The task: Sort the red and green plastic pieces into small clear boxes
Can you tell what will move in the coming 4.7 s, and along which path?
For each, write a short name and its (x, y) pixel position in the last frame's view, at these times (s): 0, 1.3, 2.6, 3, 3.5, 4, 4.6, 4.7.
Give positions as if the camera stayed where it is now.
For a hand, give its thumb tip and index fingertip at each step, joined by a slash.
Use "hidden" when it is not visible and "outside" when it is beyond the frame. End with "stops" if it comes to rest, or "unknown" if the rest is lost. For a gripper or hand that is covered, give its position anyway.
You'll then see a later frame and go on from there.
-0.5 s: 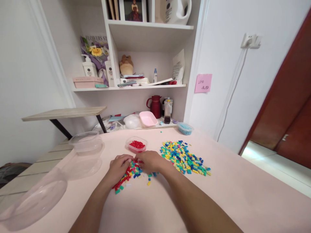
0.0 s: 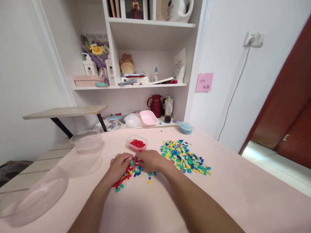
left hand: (131, 158)/(136, 158) (132, 157)/(136, 158) (132, 157)/(136, 159) (132, 157)/(136, 158) (132, 156)/(136, 158) (132, 156)/(136, 159) (130, 154)/(134, 158) (128, 152)/(133, 156)
right hand: (141, 165)/(138, 163) (138, 164)/(137, 164) (138, 164)/(137, 163) (137, 164)/(137, 164) (138, 164)/(137, 164) (139, 165)/(136, 164) (150, 154)/(145, 152) (152, 151)/(146, 150)

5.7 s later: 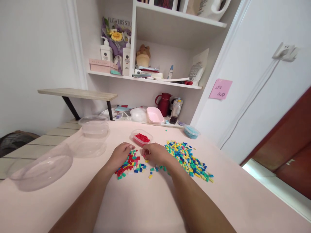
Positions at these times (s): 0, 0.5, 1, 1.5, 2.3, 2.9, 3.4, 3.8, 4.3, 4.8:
right hand: (147, 158)/(143, 156) (142, 150)/(137, 147) (139, 150)/(138, 152) (151, 135)/(147, 132) (141, 160)/(137, 155) (143, 161)/(140, 159) (143, 159)/(138, 157) (142, 158)/(138, 156) (142, 158)/(139, 157) (142, 151)/(140, 152)

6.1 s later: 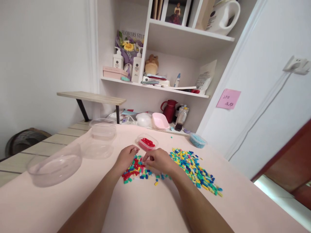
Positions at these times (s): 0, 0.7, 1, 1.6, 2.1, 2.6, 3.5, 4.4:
red plastic piece: (143, 162) (147, 146) hidden hidden hidden hidden hidden hidden
right hand: (146, 164)/(144, 163) (151, 148)/(149, 148) (158, 141)/(155, 138) (143, 161)/(135, 158) (147, 160)/(143, 162) (142, 162)/(137, 162) (153, 145)/(148, 143) (146, 163)/(139, 161)

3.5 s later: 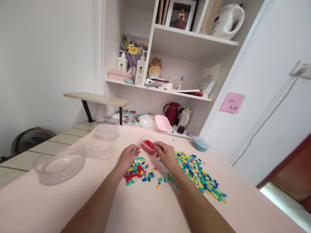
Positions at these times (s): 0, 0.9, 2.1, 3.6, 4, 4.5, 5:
red plastic piece: hidden hidden hidden (140, 168) (145, 154) (154, 145) hidden
right hand: (155, 147)/(151, 145) (148, 165)/(141, 163) (159, 145)/(156, 141) (144, 169)/(142, 167) (147, 156)/(148, 155) (156, 147)/(153, 146) (144, 167)/(140, 165)

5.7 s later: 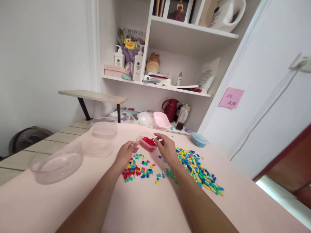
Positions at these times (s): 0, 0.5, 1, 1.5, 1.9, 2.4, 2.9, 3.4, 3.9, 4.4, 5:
left hand: (135, 146)/(138, 146) (129, 143)/(132, 140) stops
right hand: (156, 141)/(153, 137) (141, 159)/(137, 159) (141, 164)/(135, 163) (153, 141)/(152, 141) (159, 139)/(157, 133) (135, 167)/(132, 164) (143, 157)/(140, 159) (145, 170)/(140, 170) (142, 162)/(140, 164) (158, 139)/(155, 137) (146, 157)/(141, 156)

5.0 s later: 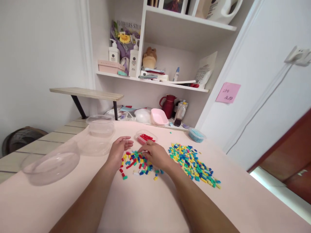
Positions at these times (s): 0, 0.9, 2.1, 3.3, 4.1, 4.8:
left hand: (127, 141)/(130, 139) (131, 145)/(135, 143) (131, 146)/(136, 144) (135, 148)/(138, 146) (127, 143)/(130, 141) (129, 144)/(133, 143)
right hand: (144, 155)/(138, 153) (142, 152)/(141, 157) (155, 135)/(152, 136) (145, 144)/(141, 143) (143, 157)/(139, 157) (140, 166)/(141, 166)

